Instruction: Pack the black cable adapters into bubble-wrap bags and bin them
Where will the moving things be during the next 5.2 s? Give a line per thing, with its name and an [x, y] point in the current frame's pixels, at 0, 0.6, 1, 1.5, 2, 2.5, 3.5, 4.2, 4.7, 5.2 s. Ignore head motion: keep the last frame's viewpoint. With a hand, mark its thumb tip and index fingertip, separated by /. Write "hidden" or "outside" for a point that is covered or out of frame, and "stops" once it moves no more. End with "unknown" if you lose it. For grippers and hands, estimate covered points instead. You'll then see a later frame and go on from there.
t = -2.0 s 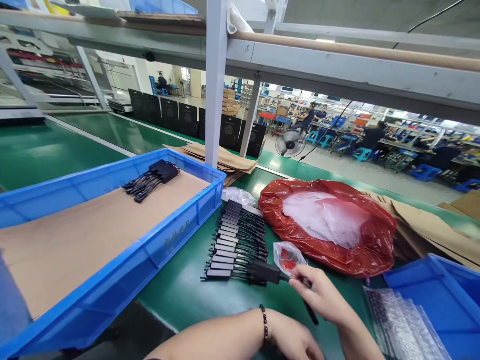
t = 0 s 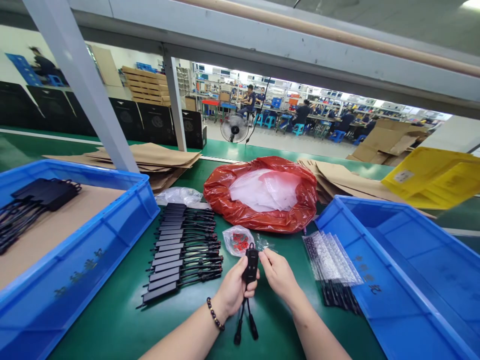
black cable adapter: [251, 267] [245, 259] [251, 255] [245, 251] [249, 252] [261, 269] [258, 265] [261, 267] [256, 275] [253, 267]
bubble-wrap bag: hidden hidden hidden [258, 213] [270, 235] [273, 243] [268, 249] [271, 253] [260, 276] [256, 261]
green-handled tool: hidden hidden [285, 245] [279, 236] [282, 285] [289, 282] [289, 288] [291, 288] hidden hidden
left hand: [248, 254]/[256, 263] [251, 266]/[250, 254] [256, 270]/[255, 261] [250, 265]/[250, 255] [254, 268]/[256, 256] [264, 277]/[264, 256] [262, 269]/[262, 266] [266, 280]/[265, 263] [268, 289]/[268, 278] [263, 274]/[263, 264]
right hand: [261, 252]/[264, 267] [263, 248]/[268, 252] [263, 212]/[261, 212] [270, 204]/[270, 208] [266, 245]/[268, 250] [277, 241]/[280, 254] [267, 259]/[273, 268] [269, 263]/[276, 274] [266, 253]/[274, 268] [259, 258]/[263, 272]

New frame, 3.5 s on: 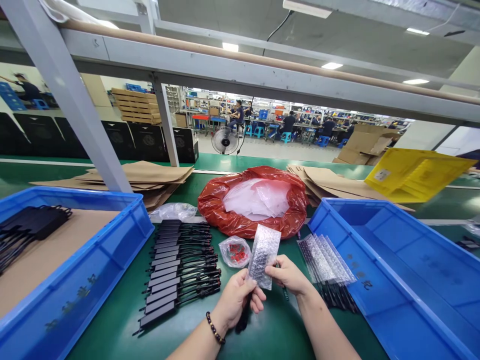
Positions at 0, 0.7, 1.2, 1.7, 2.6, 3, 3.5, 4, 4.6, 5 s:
black cable adapter: [255, 274] [258, 275] [254, 284] [251, 276] [313, 271] hidden hidden hidden hidden hidden
black cable adapter: [160, 314] [160, 314] [160, 314] [160, 314] [160, 314] [160, 314] [178, 309] [239, 260] [242, 273] [247, 277]
bubble-wrap bag: [263, 256] [266, 260] [258, 284] [253, 270] [311, 259] hidden hidden hidden hidden hidden
green-handled tool: [286, 293] [288, 292] hidden hidden [351, 278] [333, 283] [307, 290] [277, 298] [268, 268] hidden
left hand: [259, 277]/[259, 274] [263, 287]/[262, 271] [266, 296]/[266, 285] [260, 281]/[260, 272] [269, 300]/[267, 301] outside outside [238, 259]/[242, 260] [234, 259]/[250, 263] [241, 261]/[255, 278]
right hand: [263, 267]/[270, 275] [265, 270]/[273, 281] [261, 260]/[271, 275] [256, 266]/[260, 280] [307, 251]/[312, 250] [214, 290]/[212, 293] [207, 295]/[206, 300] [252, 278]/[259, 282] [257, 270]/[257, 267] [258, 261]/[260, 273]

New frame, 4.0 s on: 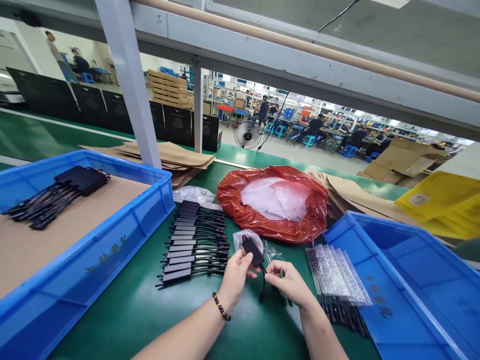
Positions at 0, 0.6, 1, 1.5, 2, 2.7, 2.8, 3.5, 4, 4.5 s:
black cable adapter: [253, 253] [254, 266] [259, 271] [260, 272] [258, 269] [264, 258] [263, 258] [262, 257] [276, 278] [267, 262]
bubble-wrap bag: hidden hidden hidden hidden hidden hidden hidden [277, 239] [295, 248] [280, 250]
green-handled tool: [288, 298] [282, 268] hidden hidden hidden [303, 234] [300, 231] [295, 281] [295, 282] hidden
left hand: [255, 252]/[256, 254] [248, 251]/[263, 258] [255, 254]/[267, 274] [256, 254]/[266, 272] [255, 252]/[263, 268] [268, 272]/[266, 265] [267, 272]/[266, 265] [267, 273]/[269, 263] [274, 291]/[275, 287] [273, 276]/[260, 250]
right hand: [265, 273]/[270, 279] [270, 266]/[270, 263] [273, 258]/[272, 271] [272, 258]/[273, 272] [275, 255]/[281, 274] [280, 219]/[275, 218] [277, 217]/[272, 216] [285, 243]/[286, 251] [300, 244]/[303, 257] [278, 266]/[282, 276]

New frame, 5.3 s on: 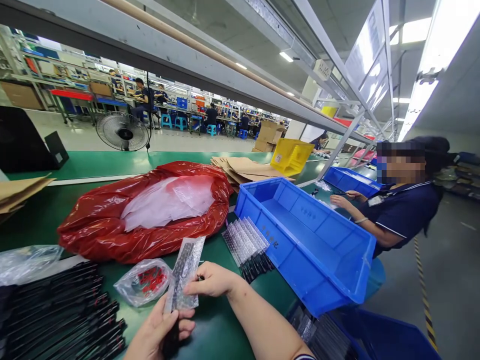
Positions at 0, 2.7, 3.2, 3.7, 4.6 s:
black cable adapter: [178, 297] [229, 270] [236, 261] hidden hidden
bubble-wrap bag: [185, 274] [226, 257] [231, 251] hidden hidden
left hand: [181, 308]/[180, 288] [189, 322]/[192, 326] [188, 324]/[191, 328] [191, 311]/[199, 293] [228, 257]/[226, 248]
right hand: [183, 295]/[197, 294] [222, 251]/[223, 252] [229, 245]/[234, 240] [222, 270]/[229, 257] [237, 229]/[252, 223]

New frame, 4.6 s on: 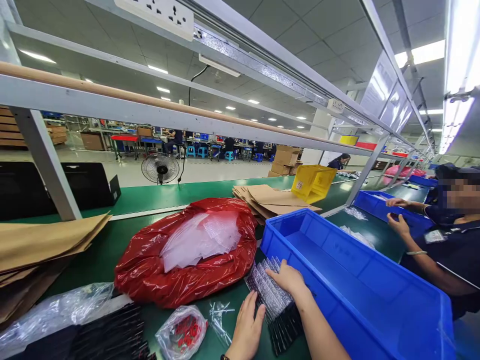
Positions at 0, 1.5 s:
stack of bubble-wrapped adapters: [273, 297] [267, 288]
left hand: [263, 306]/[258, 293] [243, 289]/[246, 285]
right hand: [268, 270]/[282, 262] [250, 294]/[262, 255]

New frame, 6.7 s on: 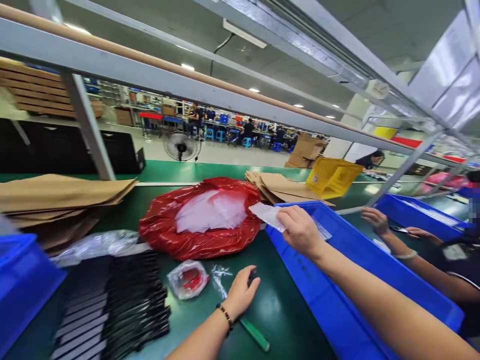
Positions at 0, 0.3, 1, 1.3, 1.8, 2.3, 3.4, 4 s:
black cable adapter: hidden outside outside outside [131, 340] [188, 288] [194, 320] [186, 314]
green-handled tool: [252, 331] [252, 331] [252, 331] [252, 331] [252, 331] hidden [245, 314] hidden
bubble-wrap bag: [269, 215] [218, 221] hidden hidden hidden hidden hidden hidden
left hand: [258, 280]/[258, 270] outside/[281, 342] outside outside outside [183, 293]/[184, 291] [191, 300]/[207, 307] [182, 298]/[196, 303]
right hand: [284, 223]/[275, 219] [231, 230]/[220, 220] [150, 320]/[146, 328] outside [163, 334]/[170, 338] [185, 319]/[198, 318] [238, 291]/[232, 295] [202, 292]/[203, 303]

